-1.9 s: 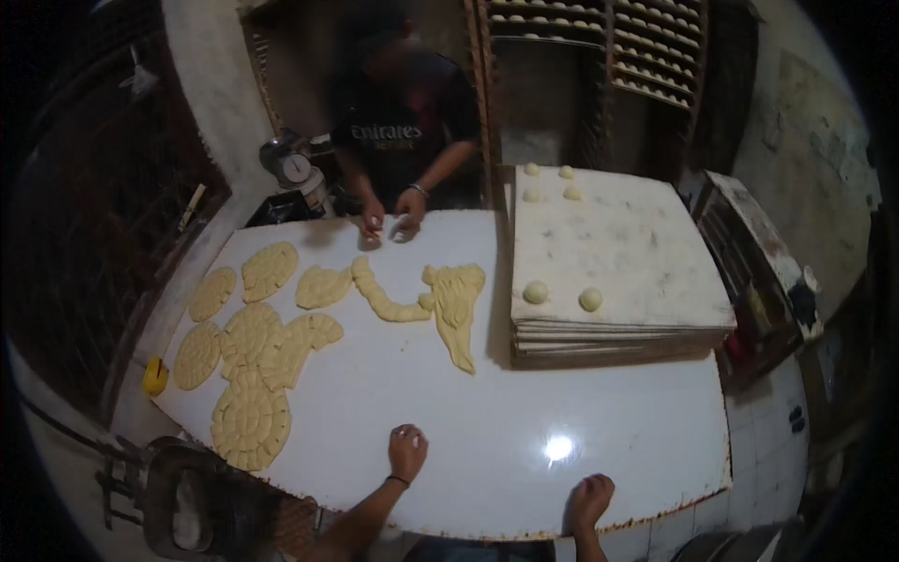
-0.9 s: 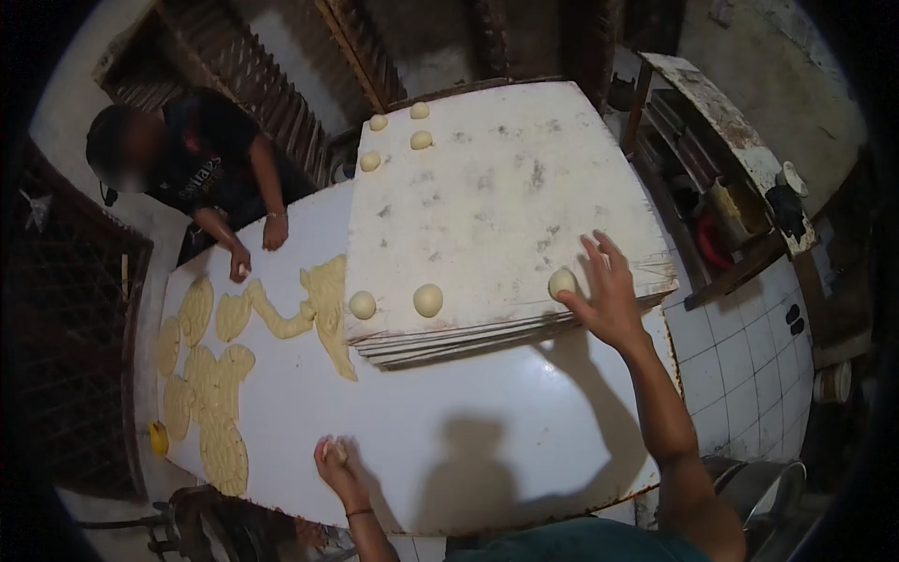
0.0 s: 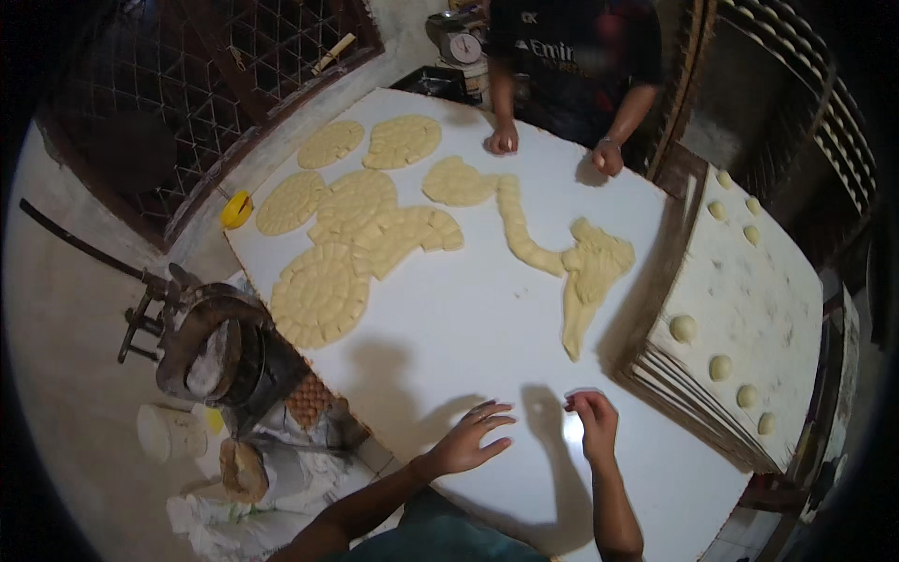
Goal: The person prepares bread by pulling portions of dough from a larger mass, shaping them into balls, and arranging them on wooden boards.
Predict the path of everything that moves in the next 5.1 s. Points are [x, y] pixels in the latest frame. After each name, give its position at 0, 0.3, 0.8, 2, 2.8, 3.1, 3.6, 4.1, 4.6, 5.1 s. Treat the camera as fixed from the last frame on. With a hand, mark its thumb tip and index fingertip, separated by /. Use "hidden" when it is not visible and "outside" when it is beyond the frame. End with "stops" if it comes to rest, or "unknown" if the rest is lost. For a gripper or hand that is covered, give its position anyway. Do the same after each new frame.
dough ball: hidden hidden [519, 352] [702, 551] [644, 529] [642, 526] [637, 518] [619, 521] [602, 524] [608, 541]
dough ball: hidden hidden [500, 363] [544, 492] [509, 396] [486, 419] [511, 405] [461, 407] [483, 411] [459, 375]
left hand: [510, 445]/[516, 424] [374, 415]/[375, 406] [454, 387]/[452, 375] [552, 507]/[550, 488] [524, 407]/[520, 401] [506, 422]/[506, 419] [517, 404]/[513, 406] [484, 413]/[479, 414] [497, 407]/[494, 407] [472, 387]/[471, 385]
right hand: [578, 399]/[573, 396] [471, 234]/[486, 235] [511, 343]/[512, 345] [697, 545]/[696, 533] [638, 519]/[632, 521] [613, 533]/[612, 533] [638, 510]/[632, 512] [616, 527]/[612, 528] [608, 513]/[610, 513] [614, 536]/[619, 535]

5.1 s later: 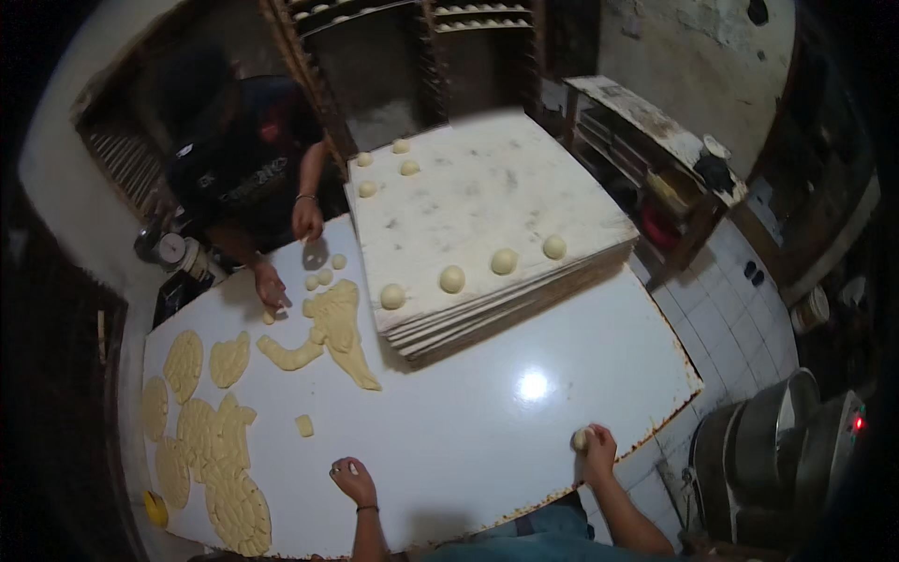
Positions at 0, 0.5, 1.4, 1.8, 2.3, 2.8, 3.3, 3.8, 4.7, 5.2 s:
dough ball: [553, 247] [553, 247] [535, 250] [541, 247] stops
dough ball: [580, 440] [615, 221] [605, 227] [607, 233] [613, 222] stops
dough ball: [347, 472] [426, 385] [566, 242] [572, 244] [577, 239] [584, 232] stops
dough ball: [305, 424] [305, 424] [305, 424] [305, 424] [305, 424] [309, 423] [493, 473] [556, 435] [542, 464] [557, 440]
dough ball: hidden hidden hidden hidden hidden [255, 421] [362, 482] [349, 483] [389, 508] [339, 502]
left hand: [362, 470]/[359, 470] [443, 384]/[423, 369] [545, 267]/[539, 249] [586, 247]/[584, 236] [620, 253]/[607, 212] [274, 413]/[258, 410] [365, 484]/[353, 485] [369, 482]/[366, 484] [389, 498]/[388, 499] [362, 494]/[361, 496]
right hand: [580, 433]/[585, 427] [614, 234]/[614, 211] [612, 239]/[607, 220] [607, 244]/[603, 227] [673, 257]/[667, 246] [324, 435]/[311, 420] [488, 474]/[492, 466] [542, 437]/[544, 433] [539, 454]/[541, 453] [539, 443]/[541, 446]

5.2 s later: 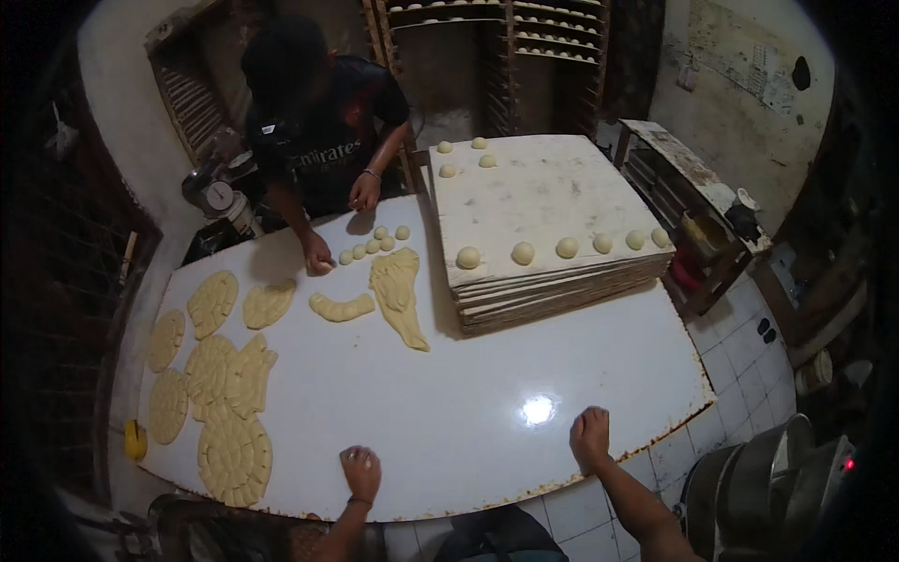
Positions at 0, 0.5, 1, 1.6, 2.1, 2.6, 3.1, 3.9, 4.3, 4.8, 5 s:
dough ball: [590, 426] [557, 459] [578, 432] [575, 448] [576, 361] [511, 228] stops
dough ball: [358, 462] [396, 482] [360, 459] [350, 472] [378, 468] [433, 259] [471, 231] stops
dough ball: hidden hidden hidden hidden hidden hidden hidden [296, 391] [400, 424] [603, 441] [585, 444]
dough ball: hidden hidden hidden hidden hidden hidden hidden hidden [395, 434] [462, 448] [455, 466]
left hand: [385, 459]/[383, 461] [400, 470]/[399, 472] [374, 455]/[373, 457] [364, 462]/[363, 463] [388, 462]/[378, 458] [443, 263]/[434, 244] [416, 321]/[406, 304] [308, 485]/[309, 480] [375, 422]/[371, 420] [447, 408]/[437, 401] [475, 456]/[469, 447]
right hand: [572, 428]/[574, 430] [555, 449]/[557, 451] [566, 431]/[567, 432] [558, 442]/[560, 439] [591, 358]/[576, 351] [524, 229]/[523, 205] [553, 369]/[551, 371] [288, 395]/[290, 383] [385, 418]/[384, 418] [623, 425]/[627, 415] [587, 441]/[591, 433]

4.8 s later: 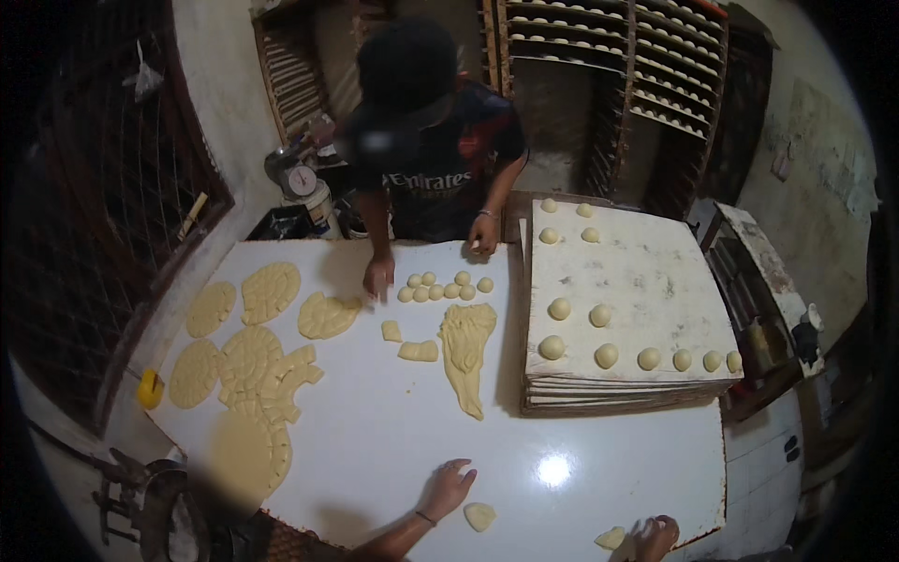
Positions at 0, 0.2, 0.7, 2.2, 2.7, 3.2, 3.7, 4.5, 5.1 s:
dough ball: [611, 538] [593, 537] [639, 502] [597, 507] [615, 521] [669, 434] [676, 327] stops
dough ball: [479, 516] [466, 531] [431, 473] [447, 487] [403, 471] [418, 497] [614, 339] [646, 323] [646, 323]
left hand: [477, 476]/[469, 464] [488, 525]/[485, 515] [455, 470]/[452, 470] [453, 480]/[451, 481] [425, 467]/[423, 470] [421, 487]/[415, 481] [615, 347]/[612, 326] [424, 520]/[405, 495] [278, 421]/[280, 408]
right hand: [635, 529]/[643, 520] [596, 535]/[604, 528] [625, 500]/[625, 500] [592, 505]/[593, 501] [606, 513]/[608, 510] [675, 435]/[667, 422] [707, 332]/[707, 315] [447, 472]/[445, 474] [303, 415]/[311, 413]

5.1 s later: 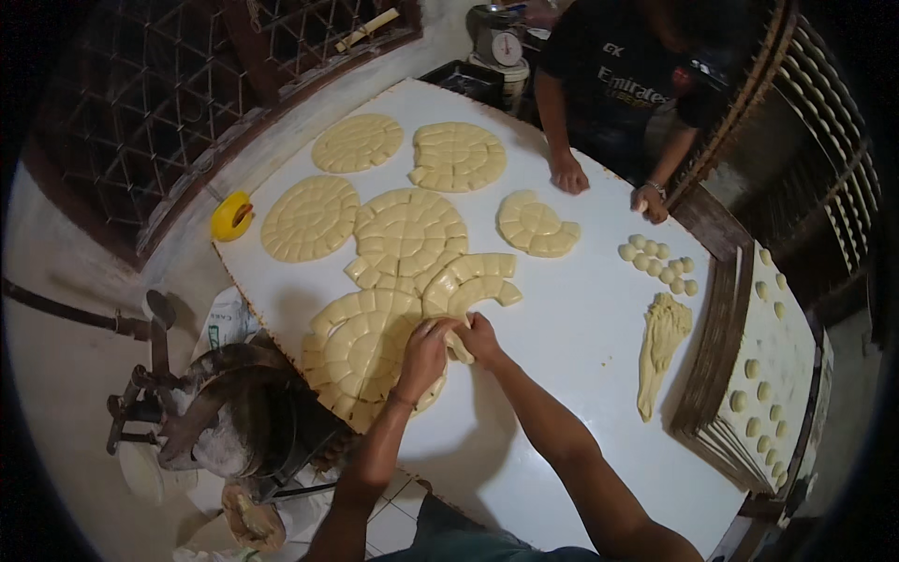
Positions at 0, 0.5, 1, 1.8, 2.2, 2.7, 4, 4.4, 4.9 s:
dough ball: [461, 341] [626, 475] [633, 551] [653, 547] [669, 529] [633, 547] [746, 507] [797, 438] [793, 442]
dough ball: [449, 334] [608, 474] [577, 487] [546, 468] [554, 430] [541, 472] [525, 456] [729, 437] [788, 431]
left hand: [440, 340]/[450, 325] [610, 480]/[602, 458] [589, 492]/[588, 481] [559, 463]/[556, 460] [567, 431]/[565, 429] [551, 478]/[551, 477] [534, 447]/[528, 441] [732, 440]/[730, 426] [789, 436]/[798, 417]
right hand: [448, 325]/[455, 324] [620, 474]/[626, 476] [645, 538]/[653, 534] [653, 536]/[653, 535] [667, 521]/[667, 521] [630, 540]/[629, 541] [746, 512]/[748, 498] [787, 441]/[793, 430] [761, 517]/[759, 511]

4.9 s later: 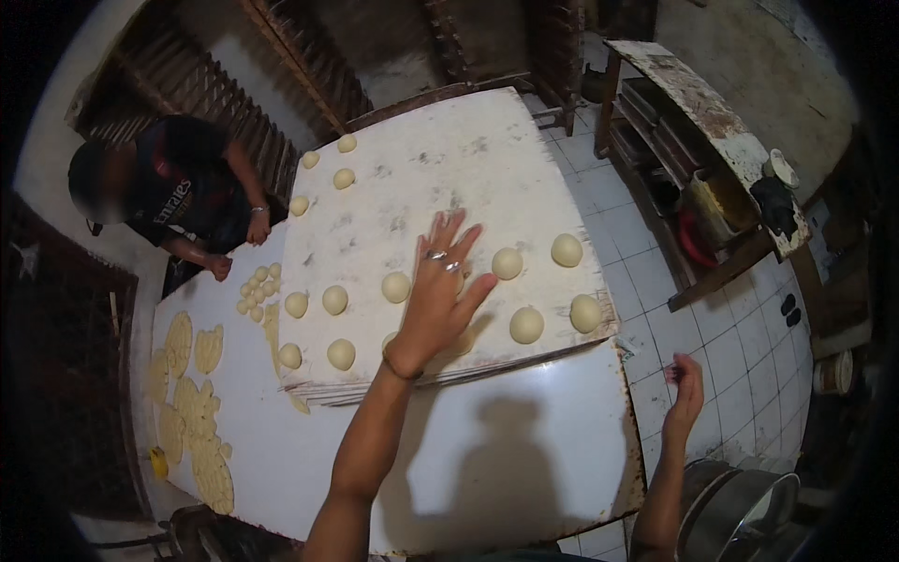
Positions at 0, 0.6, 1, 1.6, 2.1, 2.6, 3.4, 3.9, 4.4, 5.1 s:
small dough piece: [225, 450] [225, 450] [225, 450] [303, 483] [332, 478] [303, 482] [314, 461] [297, 467] [306, 451] [251, 404]
dough ball: hidden hidden [231, 391] [442, 517] [442, 497] [464, 517] [439, 502] [441, 530] [434, 487] [294, 253]
left hand: [484, 288]/[473, 245] [304, 501]/[302, 488] [236, 460]/[230, 454] [323, 485]/[319, 480] [339, 472]/[336, 471] [323, 477]/[323, 477] [324, 459]/[324, 460] [315, 464]/[313, 464] [316, 448]/[313, 449] [259, 401]/[259, 394]
right hand: [682, 373]/[672, 361] [296, 444]/[301, 439] [230, 396]/[234, 388] [443, 506]/[446, 499] [448, 489]/[447, 490] [451, 504]/[450, 506] [440, 498]/[440, 497] [434, 513]/[433, 512] [454, 485]/[448, 473] [336, 252]/[341, 215]

